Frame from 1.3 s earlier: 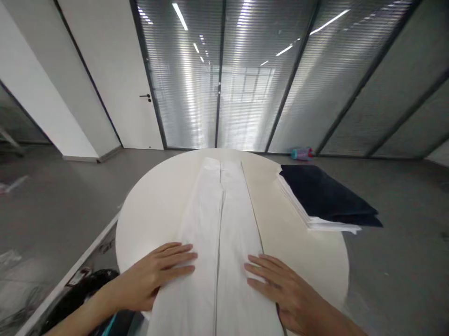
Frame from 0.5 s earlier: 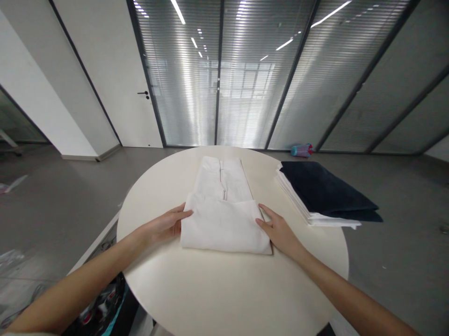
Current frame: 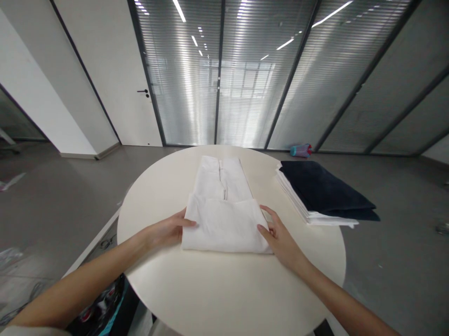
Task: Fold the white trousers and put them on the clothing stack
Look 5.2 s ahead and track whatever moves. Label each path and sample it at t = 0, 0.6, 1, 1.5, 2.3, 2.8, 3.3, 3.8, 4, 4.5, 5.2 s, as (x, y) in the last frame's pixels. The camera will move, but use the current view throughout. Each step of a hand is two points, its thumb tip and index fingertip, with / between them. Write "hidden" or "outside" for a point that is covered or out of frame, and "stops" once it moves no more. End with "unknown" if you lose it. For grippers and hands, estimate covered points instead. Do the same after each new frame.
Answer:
white trousers: (224, 208) (224, 208) (223, 211) (225, 212) (227, 208) (226, 207) (226, 205) (224, 206) (211, 207) (214, 213) (215, 212)
left hand: (197, 224)/(205, 207) (181, 194)/(209, 208) (193, 198)/(213, 204) unknown
right hand: (259, 224)/(260, 207) (262, 222)/(260, 209) (260, 223)/(258, 215) (264, 223)/(265, 213) (256, 209)/(257, 194) (255, 204)/(254, 197) (239, 237)/(234, 213) (240, 219)/(234, 208) (218, 243)/(211, 218) (246, 214)/(244, 200) (245, 214)/(244, 200)

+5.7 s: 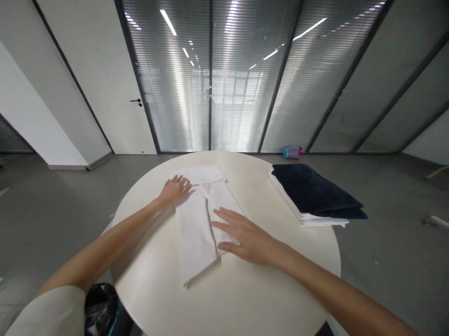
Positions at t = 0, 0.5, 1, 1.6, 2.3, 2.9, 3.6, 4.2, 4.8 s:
white trousers: (207, 215) (206, 223) (207, 228) (203, 235) (204, 216) (206, 211) stops
left hand: (189, 186)/(188, 181) (216, 201)/(220, 188) (158, 248)/(181, 243) (158, 259)/(172, 247) (170, 231)/(163, 245) (177, 210)/(175, 220) (215, 230)/(220, 210) (181, 191)/(181, 185) (181, 194)/(182, 191)
right hand: (219, 252)/(211, 226) (222, 310)/(213, 252) (253, 261)/(236, 258) (256, 284)/(239, 273) (236, 230)/(233, 235) (237, 217)/(237, 208) (227, 186)/(232, 181) (229, 191)/(230, 177) (233, 189)/(230, 180)

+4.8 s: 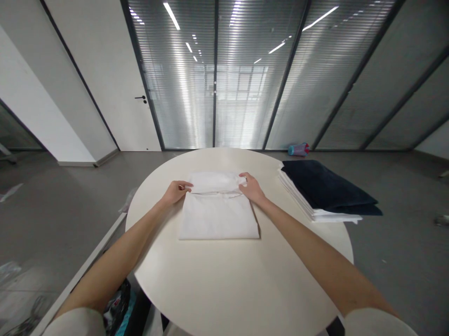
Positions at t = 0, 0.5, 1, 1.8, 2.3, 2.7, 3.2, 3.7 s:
white trousers: (218, 205) (218, 207) (218, 205) (219, 202) (218, 202) (218, 202) (216, 202) (221, 215)
left hand: (191, 189)/(192, 186) (215, 192)/(215, 181) (199, 192)/(194, 198) (209, 197)/(210, 192) (221, 213)/(223, 195) (215, 204)/(210, 185) (206, 193)/(209, 186) (210, 214)/(214, 200)
right hand: (242, 184)/(239, 176) (220, 185)/(221, 175) (232, 196)/(238, 201) (232, 196)/(235, 195) (221, 206)/(221, 189) (221, 211)/(222, 194) (215, 231)/(212, 216) (243, 232)/(239, 233)

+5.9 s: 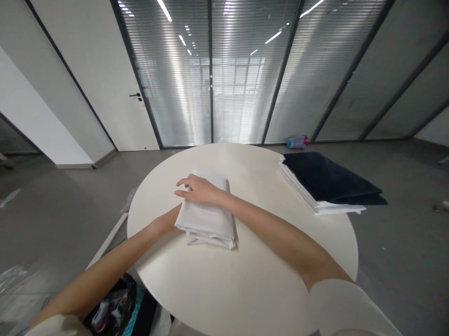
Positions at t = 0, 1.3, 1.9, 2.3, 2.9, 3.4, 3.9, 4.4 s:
white trousers: (207, 210) (212, 215) (210, 217) (219, 203) (222, 205) (225, 201) stops
left hand: (203, 218)/(206, 209) (230, 256)/(245, 227) (214, 189)/(219, 185) (220, 185)/(213, 186) (219, 193)/(220, 182) (221, 201)/(223, 187) stops
right hand: (175, 194)/(176, 190) (188, 185)/(186, 182) (222, 215)/(214, 202) (249, 208)/(232, 204) (233, 202)/(232, 189) (234, 203)/(232, 189) (232, 199)/(232, 185) (232, 197)/(232, 183)

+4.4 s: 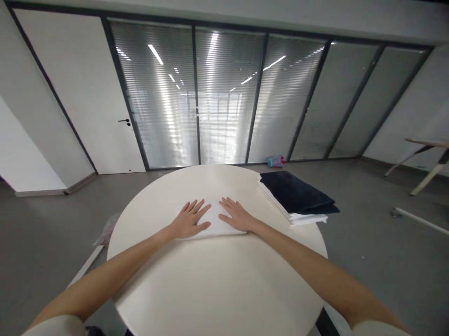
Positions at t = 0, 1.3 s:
white trousers: (213, 220) (263, 180)
left hand: (208, 223)/(210, 206) (248, 179)/(257, 177)
right hand: (218, 215)/(218, 202) (275, 174)/(279, 174)

